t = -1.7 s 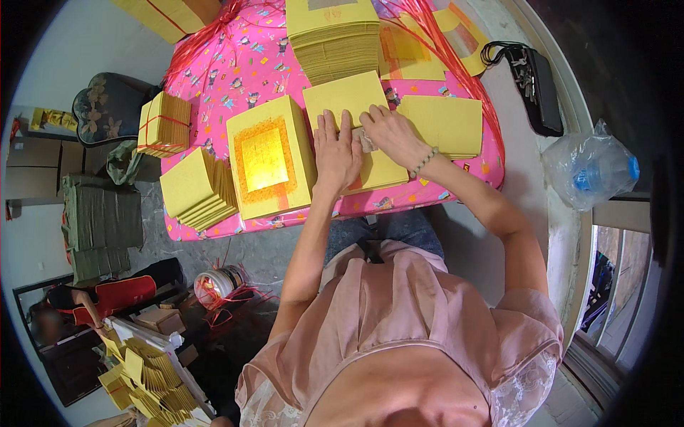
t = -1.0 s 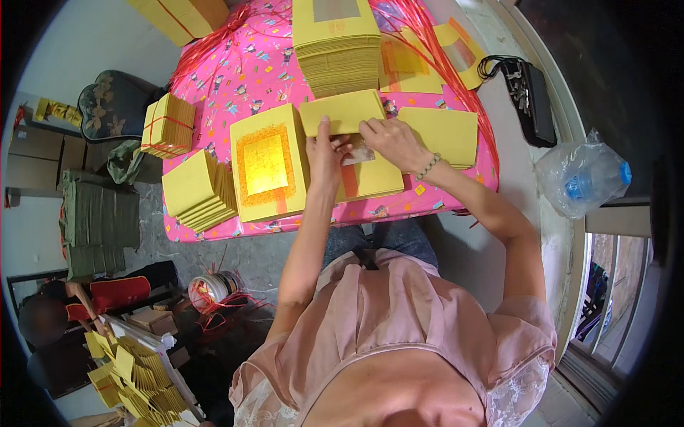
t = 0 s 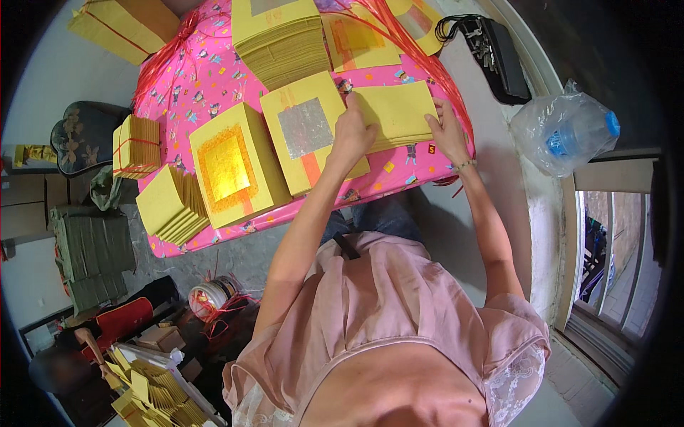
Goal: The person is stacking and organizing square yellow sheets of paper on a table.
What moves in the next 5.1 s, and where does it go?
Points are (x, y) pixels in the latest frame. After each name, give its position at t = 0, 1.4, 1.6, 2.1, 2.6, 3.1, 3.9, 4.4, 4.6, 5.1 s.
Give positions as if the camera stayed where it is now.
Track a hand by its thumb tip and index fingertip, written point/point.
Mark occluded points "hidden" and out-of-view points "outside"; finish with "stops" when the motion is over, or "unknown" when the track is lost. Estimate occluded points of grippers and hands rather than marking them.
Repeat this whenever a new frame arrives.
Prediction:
bunch of yellow paper sheets with silver foil: (395, 111) (378, 103) stops
bunch of yellow paper sheets with silver foil: (307, 128) (307, 128) (307, 128) (307, 128) (291, 135) stops
left hand: (375, 125)/(355, 98) (375, 136)/(378, 122) (344, 157)/(345, 137) (327, 186)/(319, 157) (326, 186)/(318, 160) (330, 184)/(318, 156) (319, 178)/(318, 159) (323, 180)/(318, 159) stops
right hand: (427, 115)/(432, 100) (408, 124)/(409, 97) (399, 117)/(398, 92) (366, 165)/(350, 144) (374, 166)/(353, 150) (365, 158)/(347, 142) (360, 165)/(355, 147) (353, 158)/(356, 152) stops

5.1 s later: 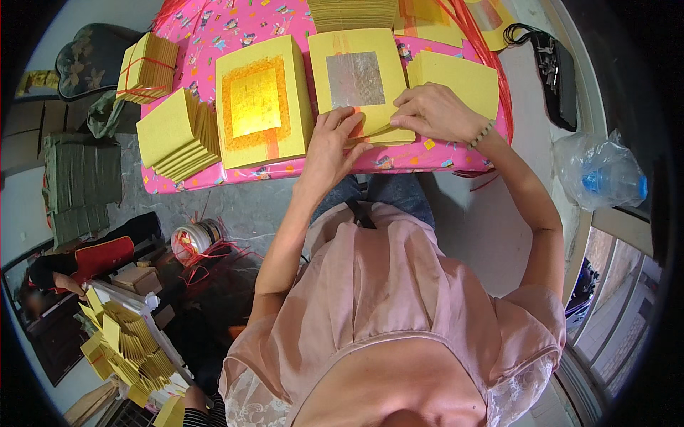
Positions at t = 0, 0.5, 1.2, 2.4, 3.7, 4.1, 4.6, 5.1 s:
bunch of yellow paper sheets with silver foil: (357, 81) (354, 75) (353, 51) (355, 52) (355, 49) (355, 51) (360, 37) (456, 60)
left hand: (361, 142)/(360, 116) (357, 125)/(358, 106) (385, 95)/(366, 55) (382, 92)/(367, 58) (364, 103)/(346, 68) (355, 97)/(344, 65) (334, 38)/(296, 35) (410, 74)/(391, 45)
right hand: (398, 123)/(404, 117) (386, 119)/(385, 106) (361, 31)/(364, 31) (360, 40)/(348, 34) (382, 107)/(376, 77) (384, 84)/(380, 75) (381, 63)/(381, 53) (475, 82)/(487, 63)

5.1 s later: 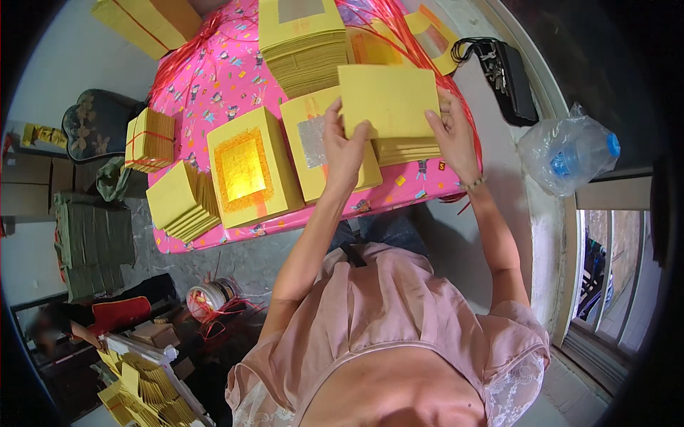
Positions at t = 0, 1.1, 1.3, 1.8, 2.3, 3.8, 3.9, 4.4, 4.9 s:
bunch of yellow paper sheets with silver foil: (389, 101) (407, 125) (399, 118) stops
left hand: (366, 121)/(347, 98) (385, 139)/(370, 112) (384, 143)/(370, 114) (341, 169)/(341, 146) (352, 195)/(340, 163) (349, 194)/(336, 167) (349, 195)/(336, 169) (350, 194)/(337, 167) (348, 195)/(332, 164)
right hand: (427, 111)/(436, 89) (413, 130)/(421, 103) (398, 140)/(403, 111) (400, 141)/(404, 111) (372, 105)/(369, 88) (343, 89)/(335, 86) (342, 89)/(333, 85) (340, 98)/(333, 88) (373, 186)/(365, 171)

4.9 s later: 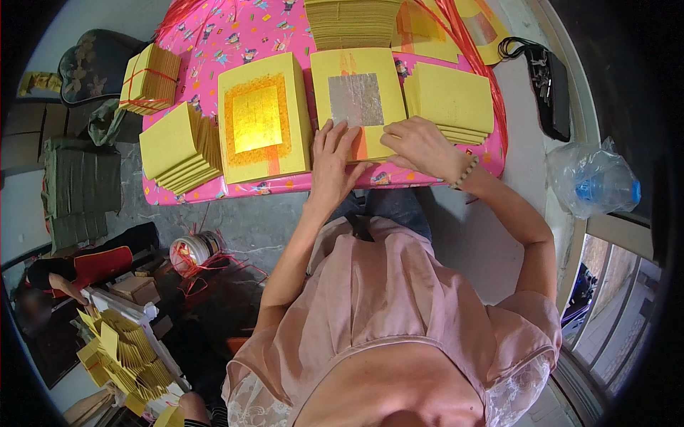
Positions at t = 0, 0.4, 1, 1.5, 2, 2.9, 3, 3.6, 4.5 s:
bunch of yellow paper sheets with silver foil: (356, 101) (356, 102) (356, 101) (356, 102) (355, 101) (357, 64) (357, 66) stops
left hand: (366, 164)/(357, 128) (366, 165)/(356, 129) (366, 162)/(356, 129) (365, 162)/(355, 128) (367, 159)/(355, 128) (380, 119)/(374, 80) (381, 117)/(374, 78) (381, 116)/(368, 79) (381, 116)/(369, 81)
right hand: (395, 160)/(390, 142) (391, 147)/(394, 139) (389, 146)/(395, 141) (391, 146)/(394, 138) (390, 144)/(393, 138) (368, 51)/(370, 46) (368, 50)/(369, 46) (350, 55)/(349, 53) (351, 58)/(350, 54)

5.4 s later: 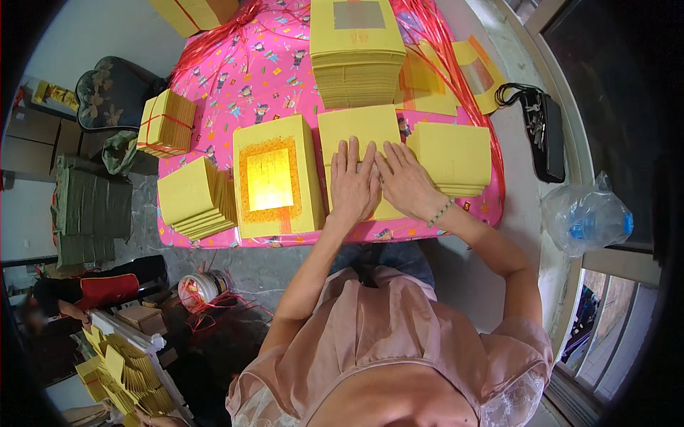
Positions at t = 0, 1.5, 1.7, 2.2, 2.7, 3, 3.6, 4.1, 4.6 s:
bunch of yellow paper sheets with silver foil: (359, 132) (367, 138) (391, 151) (467, 167) (456, 166) (457, 167) (452, 169) (451, 159) (451, 159)
left hand: (376, 173)/(371, 145) (339, 137)/(329, 131) (345, 156)/(332, 142) (409, 157)/(404, 143) (419, 165)/(405, 145) (421, 168)/(408, 147) (419, 166)/(409, 144) (417, 176)/(418, 161) (368, 207)/(367, 181)
right hand: (384, 182)/(381, 153) (385, 157)/(385, 149) (416, 151)/(427, 122) (480, 159)/(483, 145) (473, 163)/(474, 156) (474, 164)/(477, 158) (436, 173)/(446, 144) (433, 176)/(444, 146) (414, 199)/(414, 178)

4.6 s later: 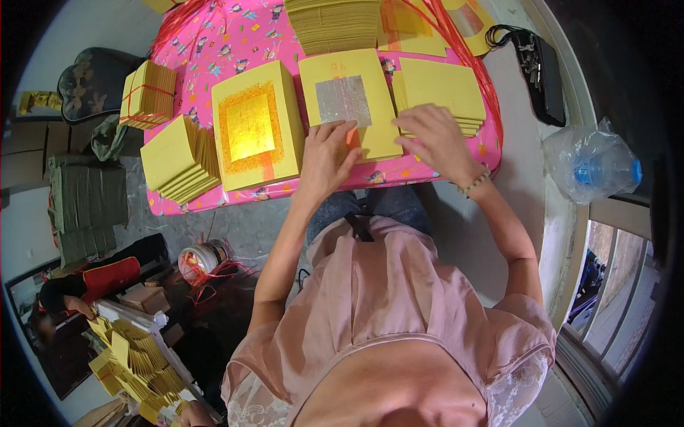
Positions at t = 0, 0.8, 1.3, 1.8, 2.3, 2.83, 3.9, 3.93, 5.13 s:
bunch of yellow paper sheets with silver foil: (344, 104) (338, 105) (336, 107) (336, 108) (334, 103) (321, 82) (333, 68) stops
left hand: (356, 150)/(353, 123) (347, 162)/(349, 138) (346, 160)/(349, 138) (347, 161)/(349, 139) (350, 156)/(350, 136) (356, 133)/(356, 97) (377, 112)/(360, 77) (377, 112)/(360, 77) (366, 112)/(359, 82)
right hand: (404, 139)/(402, 116) (385, 153)/(388, 145) (385, 147)/(388, 142) (385, 147)/(389, 141) (386, 148)/(388, 140) (375, 90)/(377, 83) (340, 57)/(337, 57) (340, 57)/(337, 57) (372, 94)/(377, 85)

